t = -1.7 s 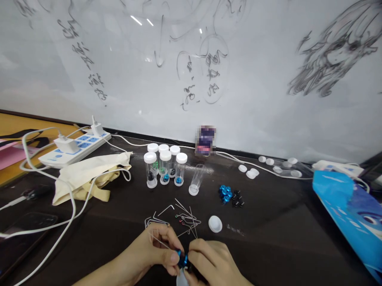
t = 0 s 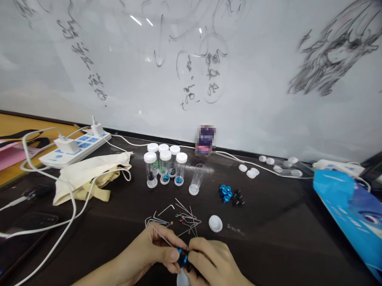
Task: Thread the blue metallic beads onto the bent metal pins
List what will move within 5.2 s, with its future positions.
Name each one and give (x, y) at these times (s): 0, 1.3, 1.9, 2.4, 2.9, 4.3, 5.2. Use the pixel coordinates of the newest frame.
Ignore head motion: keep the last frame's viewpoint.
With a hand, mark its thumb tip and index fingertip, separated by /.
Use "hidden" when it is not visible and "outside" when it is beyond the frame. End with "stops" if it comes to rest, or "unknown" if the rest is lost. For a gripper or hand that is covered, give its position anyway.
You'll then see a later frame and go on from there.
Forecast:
right hand: (189, 262)/(188, 264) (191, 270)/(193, 268) (188, 272)/(191, 267) (189, 263)/(187, 262) (187, 272)/(190, 267) (187, 263)/(187, 263) (187, 265)/(187, 262)

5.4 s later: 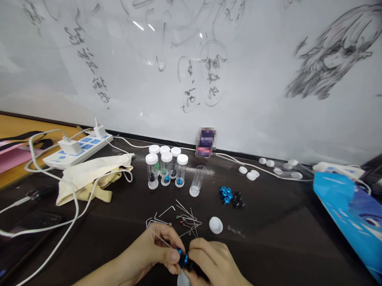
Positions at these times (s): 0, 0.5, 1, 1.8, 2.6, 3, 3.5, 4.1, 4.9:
right hand: (188, 265)/(188, 264) (190, 262)/(188, 263) (188, 264)/(186, 261) (191, 268)/(193, 265) (190, 269)/(191, 265) (188, 270)/(190, 264) (188, 276)/(193, 271) (192, 271)/(193, 268) (190, 265)/(190, 261)

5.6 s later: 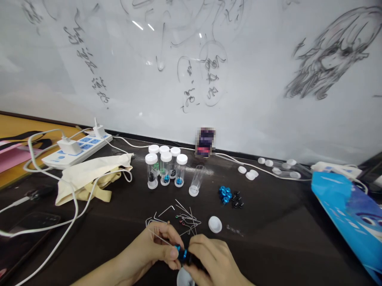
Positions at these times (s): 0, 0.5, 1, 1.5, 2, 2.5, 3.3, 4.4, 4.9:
right hand: (189, 263)/(189, 259) (191, 259)/(188, 259) (190, 259)/(187, 258) (191, 259)/(188, 261) (190, 259)/(186, 259) (188, 265)/(189, 263) (191, 263)/(195, 269) (190, 263)/(189, 264) (189, 267)/(191, 266)

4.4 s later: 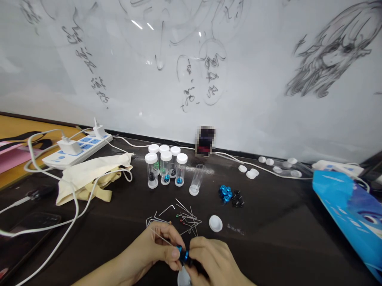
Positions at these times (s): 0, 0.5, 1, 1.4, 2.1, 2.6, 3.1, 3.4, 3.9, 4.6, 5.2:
right hand: (190, 262)/(190, 263) (190, 266)/(192, 265) (189, 268)/(192, 264) (190, 270)/(194, 269) (190, 271)/(191, 265) (188, 266)/(187, 260) (188, 274)/(189, 253) (194, 265)/(193, 263) (197, 261)/(190, 261) (201, 263)/(188, 255) (202, 262)/(187, 248)

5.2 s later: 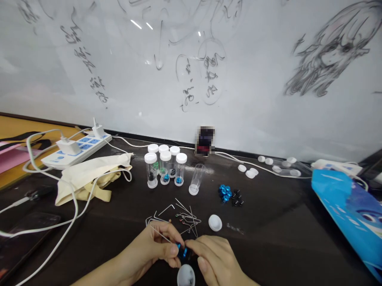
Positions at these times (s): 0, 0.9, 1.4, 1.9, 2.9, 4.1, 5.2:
metal pin with blue and black beads: (183, 251) (182, 250) (167, 237) (181, 247) (182, 247) (179, 238) (185, 250)
left hand: (183, 251)/(182, 246) (181, 249)/(180, 246) (181, 245)/(182, 245) (179, 249)/(181, 245) (184, 253)/(183, 242) (179, 240)/(180, 233) (185, 256)/(186, 246)
right hand: (202, 262)/(186, 248) (232, 211)/(221, 199) (206, 147)/(206, 134) (218, 148)/(220, 134) (194, 252)/(190, 256) (204, 274)/(187, 257) (190, 260)/(189, 256)

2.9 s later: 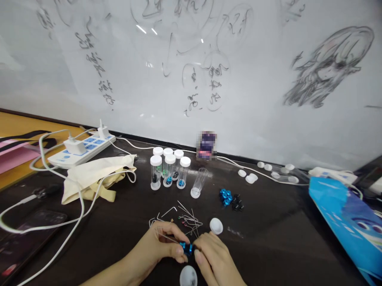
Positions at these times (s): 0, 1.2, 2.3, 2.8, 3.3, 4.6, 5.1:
metal pin with blue and black beads: (186, 248) (183, 239) (189, 251) (188, 252) (186, 250) (188, 258) (186, 253)
left hand: (188, 253)/(186, 243) (184, 241)/(184, 235) (189, 256)/(190, 247) (191, 262)/(188, 249) (189, 261)/(181, 247) (190, 276)/(184, 254) (189, 267)/(182, 248)
right hand: (197, 253)/(193, 257) (208, 273)/(190, 257) (194, 260)/(193, 256) (194, 264)/(192, 261) (196, 269)/(192, 252) (196, 266)/(194, 264) (196, 262)/(194, 260)

